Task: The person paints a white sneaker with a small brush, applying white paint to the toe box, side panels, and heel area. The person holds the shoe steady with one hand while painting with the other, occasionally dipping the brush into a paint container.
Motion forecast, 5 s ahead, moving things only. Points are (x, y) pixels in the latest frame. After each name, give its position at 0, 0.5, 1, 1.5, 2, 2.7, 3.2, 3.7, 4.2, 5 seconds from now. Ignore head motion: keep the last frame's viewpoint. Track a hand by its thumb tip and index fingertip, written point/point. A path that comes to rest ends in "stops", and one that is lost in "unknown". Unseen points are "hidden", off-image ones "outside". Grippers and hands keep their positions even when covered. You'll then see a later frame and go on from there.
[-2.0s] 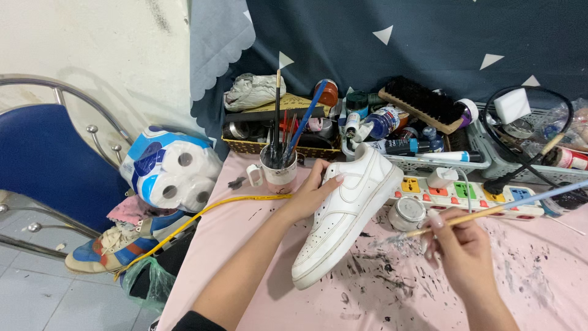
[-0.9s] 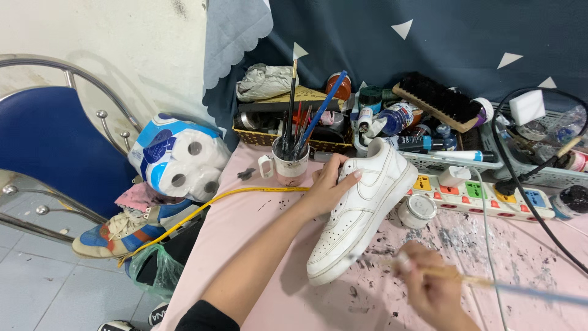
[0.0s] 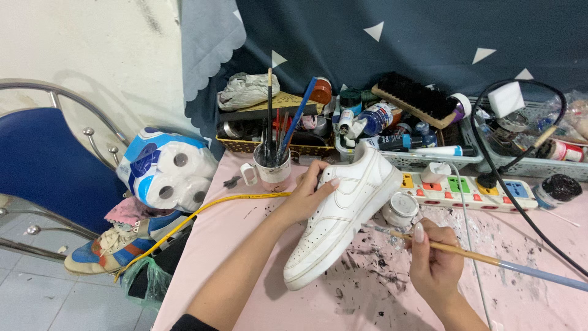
paintbrush with wooden and blue handle: (480, 257) (435, 303) (506, 242) (456, 281) (419, 319) (405, 320) (541, 216) (462, 185) (487, 218) (488, 246)
right hand: (418, 232)/(421, 240) (386, 259)/(392, 262) (430, 225)/(429, 233) (380, 266)/(380, 275) (365, 277)/(374, 286) (346, 298)/(352, 304) (498, 193)/(495, 198) (418, 202)/(426, 206) (425, 217)/(426, 224) (421, 221)/(420, 226)

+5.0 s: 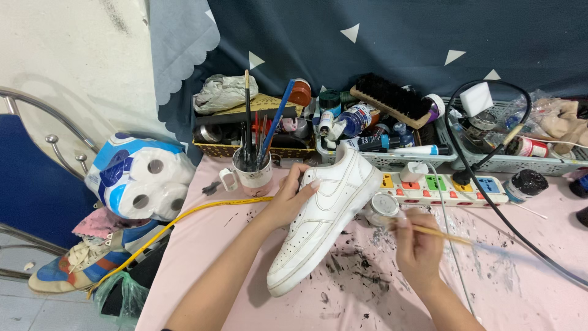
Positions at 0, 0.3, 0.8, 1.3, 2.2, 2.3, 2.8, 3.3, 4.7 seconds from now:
paintbrush with wooden and blue handle: (464, 241) (414, 292) (425, 278) (451, 269) (405, 277) (451, 248) (410, 270) (470, 201) (454, 267)
right hand: (401, 220)/(400, 224) (375, 258)/(381, 262) (387, 236)/(386, 246) (397, 233)/(404, 238) (373, 248)/(376, 249) (384, 235)/(385, 239) (380, 243)/(388, 246) (417, 198)/(421, 201) (389, 232)/(396, 236)

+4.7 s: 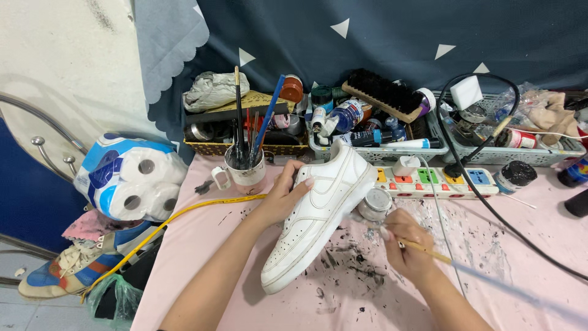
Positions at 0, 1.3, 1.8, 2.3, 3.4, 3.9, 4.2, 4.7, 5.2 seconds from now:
paintbrush with wooden and blue handle: (447, 260) (455, 242) (423, 271) (441, 262) (459, 219) (453, 240) (433, 255) (464, 241) (445, 241)
right hand: (383, 228)/(390, 232) (387, 226)/(390, 233) (376, 240)/(379, 246) (395, 219)/(394, 224) (392, 206)/(399, 212) (383, 224)/(385, 233) (392, 209)/(396, 216) (402, 213)/(407, 216) (378, 237)/(375, 242)

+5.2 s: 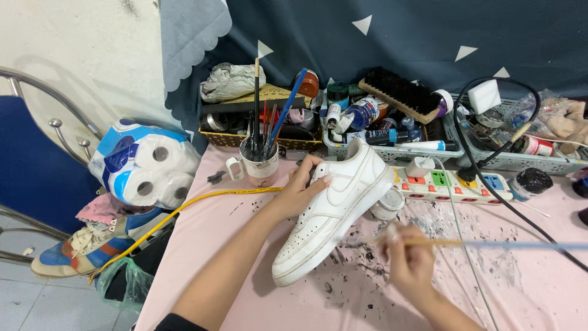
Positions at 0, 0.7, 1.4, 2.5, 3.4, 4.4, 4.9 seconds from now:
paintbrush with wooden and blue handle: (459, 244) (471, 246) (478, 222) (483, 255) (486, 260) (470, 255) (442, 256)
right hand: (390, 235)/(387, 240) (403, 229)/(402, 237) (412, 208)/(412, 215) (426, 211)/(433, 216) (428, 216)/(433, 221) (422, 210)/(426, 214) (411, 213)/(414, 216)

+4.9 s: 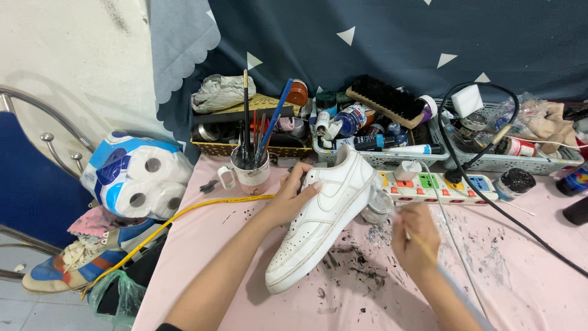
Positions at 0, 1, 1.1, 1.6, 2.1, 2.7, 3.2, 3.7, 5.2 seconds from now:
paintbrush with wooden and blue handle: (432, 257) (464, 255) (433, 262) (452, 236) (438, 280) (385, 322) (467, 195) (437, 195) (395, 318)
right hand: (400, 217)/(403, 220) (416, 214)/(420, 220) (397, 222)/(399, 225) (389, 232)/(385, 238) (368, 265)/(368, 275) (353, 296)/(359, 303) (414, 194)/(417, 197) (398, 196)/(404, 199) (364, 294)/(369, 303)

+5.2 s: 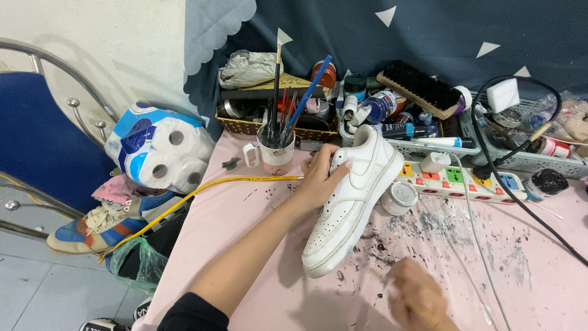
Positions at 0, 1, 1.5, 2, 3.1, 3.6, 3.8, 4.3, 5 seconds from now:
paintbrush with wooden and blue handle: (423, 308) (535, 226) (451, 173) (470, 255) (408, 308) (400, 309) (445, 291) (462, 289) (440, 308)
right hand: (391, 281)/(396, 291) (497, 201)/(497, 204) (417, 187)/(422, 188) (413, 251)/(416, 258) (382, 294)/(391, 300) (376, 294)/(385, 300) (405, 265)/(414, 268) (389, 268)/(396, 273) (398, 280)/(406, 286)

